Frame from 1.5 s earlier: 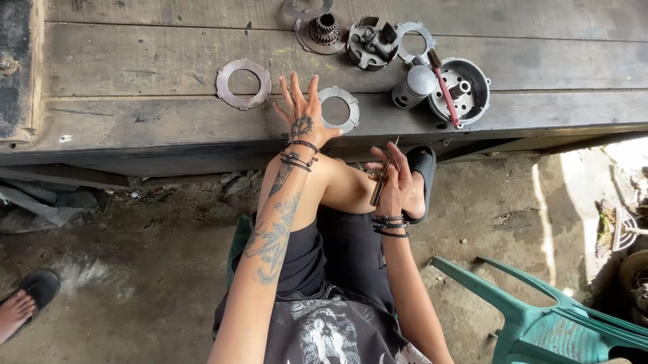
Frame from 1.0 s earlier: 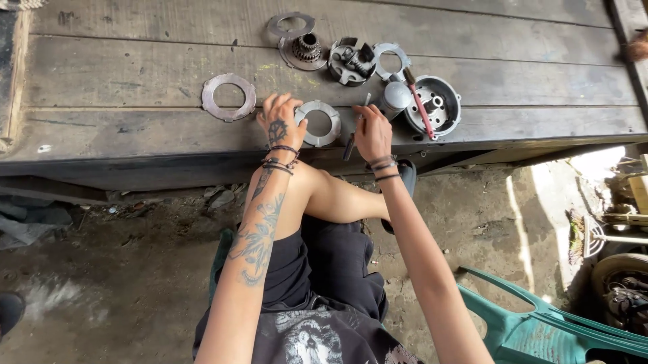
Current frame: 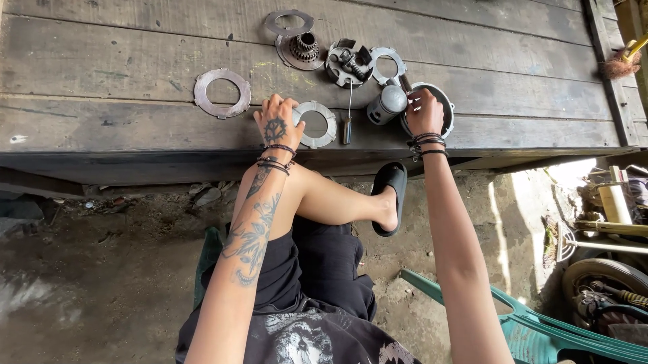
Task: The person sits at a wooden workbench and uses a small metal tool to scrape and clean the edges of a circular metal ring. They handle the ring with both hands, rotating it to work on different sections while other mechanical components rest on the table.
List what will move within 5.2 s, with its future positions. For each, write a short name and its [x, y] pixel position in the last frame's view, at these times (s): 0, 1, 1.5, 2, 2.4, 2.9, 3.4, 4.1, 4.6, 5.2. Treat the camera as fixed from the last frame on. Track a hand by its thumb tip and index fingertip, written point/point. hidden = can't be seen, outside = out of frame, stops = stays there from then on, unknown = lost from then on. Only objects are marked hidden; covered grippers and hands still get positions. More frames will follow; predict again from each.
red toothbrush: [411, 100] [326, 155] [325, 157] [326, 155] [327, 158] [324, 158] [322, 164] [325, 157] [422, 114] [420, 113]
right hand: [411, 107]/[410, 99] [324, 154]/[314, 142] [325, 159]/[314, 148] [324, 153]/[316, 144] [327, 157]/[317, 147] [323, 157]/[313, 147] [322, 163]/[315, 154] [325, 156]/[316, 144] [421, 131]/[427, 110] [391, 112]/[387, 103]

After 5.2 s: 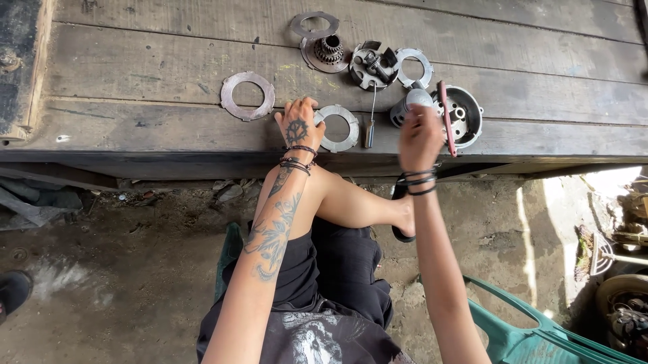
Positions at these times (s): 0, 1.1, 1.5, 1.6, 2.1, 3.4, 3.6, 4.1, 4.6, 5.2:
small dark-handled metal file: [371, 121] [366, 159] [355, 152] [351, 157] [362, 146] [342, 161] [343, 162] [345, 165] [346, 168] [348, 174]
left hand: [320, 124]/[315, 107] [322, 131]/[318, 112] [318, 120]/[316, 107] [318, 120]/[316, 108] [317, 123]/[317, 111] [343, 129]/[341, 131] [344, 128]/[341, 131] [325, 128]/[321, 114] [327, 142]/[328, 138] [335, 161]/[333, 147]
right hand: [414, 118]/[410, 109] [362, 147]/[360, 127] [348, 151]/[344, 138] [337, 156]/[341, 148] [362, 145]/[355, 134] [345, 161]/[337, 160] [345, 163]/[338, 161] [347, 164]/[346, 155] [347, 166]/[350, 150] [351, 175]/[346, 159]

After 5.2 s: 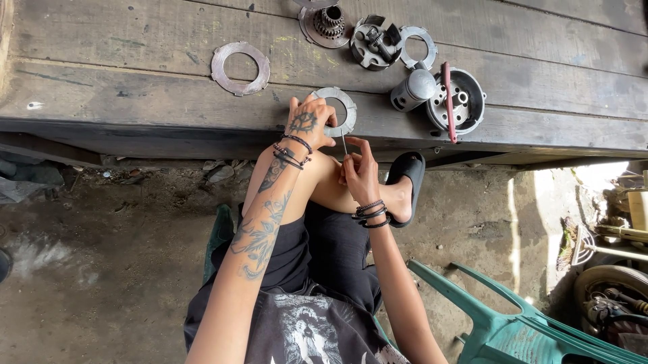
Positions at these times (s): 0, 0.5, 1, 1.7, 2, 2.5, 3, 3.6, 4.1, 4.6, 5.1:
small dark-handled metal file: [346, 156] [350, 160] [354, 152] [354, 149] [355, 149] [350, 145] stops
left hand: [333, 142]/[332, 128] [342, 129]/[343, 116] [333, 124]/[330, 116] [339, 134]/[331, 116] [339, 128]/[334, 118] stops
right hand: [350, 157]/[346, 141] [354, 158]/[352, 137] [353, 155]/[348, 143] [356, 150]/[349, 140] [355, 149]/[349, 138] [350, 149]/[346, 139] stops

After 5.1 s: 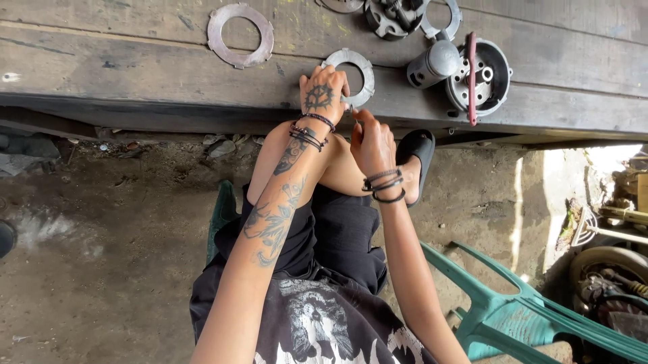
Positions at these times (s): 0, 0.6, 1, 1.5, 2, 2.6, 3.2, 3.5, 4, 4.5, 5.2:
grooved gray metal clutch ring: [346, 78] [345, 80] [348, 78] [350, 80] [350, 80] [352, 80] [349, 82] [356, 77] [425, 131] [428, 190] [321, 101]
small dark-handled metal file: [358, 125] [359, 127] [359, 125] [356, 122] [358, 125] [358, 128] [410, 210] [434, 216] [453, 234] [444, 237] [429, 220]
left hand: [344, 105]/[344, 98] [346, 103]/[340, 99] [345, 105]/[343, 97] [342, 107]/[343, 100] [343, 106]/[344, 100] [346, 100]/[348, 91] [333, 69]/[324, 61] [353, 60]/[345, 48] [413, 162]/[405, 99] [416, 215]/[416, 148] [301, 106]/[304, 90]
right hand: [360, 127]/[355, 115] [358, 129]/[353, 119] [357, 129]/[354, 119] [354, 127]/[353, 118] [357, 130]/[356, 120] [357, 136]/[357, 131] [417, 200]/[418, 187] [447, 203]/[450, 190] [473, 219]/[480, 205] [464, 221]/[472, 208] [446, 201]/[449, 189]

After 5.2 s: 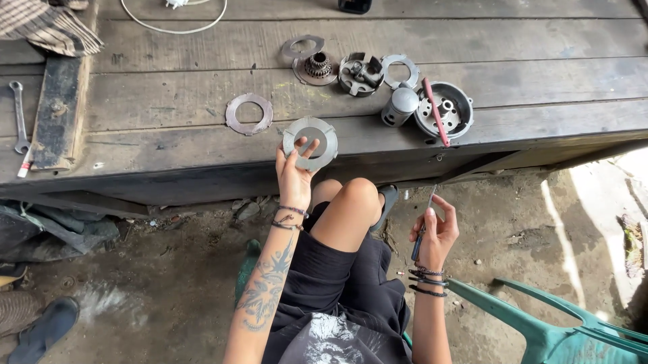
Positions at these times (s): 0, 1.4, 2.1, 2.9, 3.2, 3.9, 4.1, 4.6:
grooved gray metal clutch ring: [310, 144] [318, 140] [327, 143] [332, 149] [331, 147] [331, 142] stops
small dark-handled metal file: [422, 229] [409, 194] [366, 163] [356, 168] [354, 162] [343, 147] stops
left hand: [295, 150]/[295, 137] [308, 130]/[301, 128] [308, 155]/[292, 132] [332, 141]/[329, 128] [329, 133]/[322, 128] [323, 124]/[319, 129] stops
right hand: [432, 208]/[433, 197] [415, 178]/[416, 167] [366, 160]/[362, 147] [354, 162]/[350, 153] [353, 155]/[348, 143] [345, 147]/[341, 143] [343, 147]/[341, 142] [337, 151]/[334, 137]

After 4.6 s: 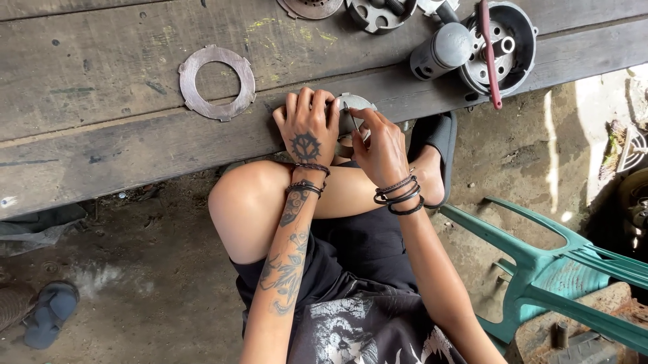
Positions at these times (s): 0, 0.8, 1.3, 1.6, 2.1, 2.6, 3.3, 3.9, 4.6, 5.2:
small dark-handled metal file: [357, 129] [356, 128] [353, 122] [354, 120] [379, 114] [359, 124] [358, 122] [357, 117] [355, 121] [356, 114]
right hand: [355, 134]/[351, 114] [357, 134]/[353, 118] [351, 128]/[348, 113] [352, 126]/[350, 111] [385, 117]/[373, 101] [361, 128]/[354, 117] [356, 123]/[350, 112] [357, 117]/[350, 109] [357, 122]/[351, 113] [356, 114]/[349, 107]

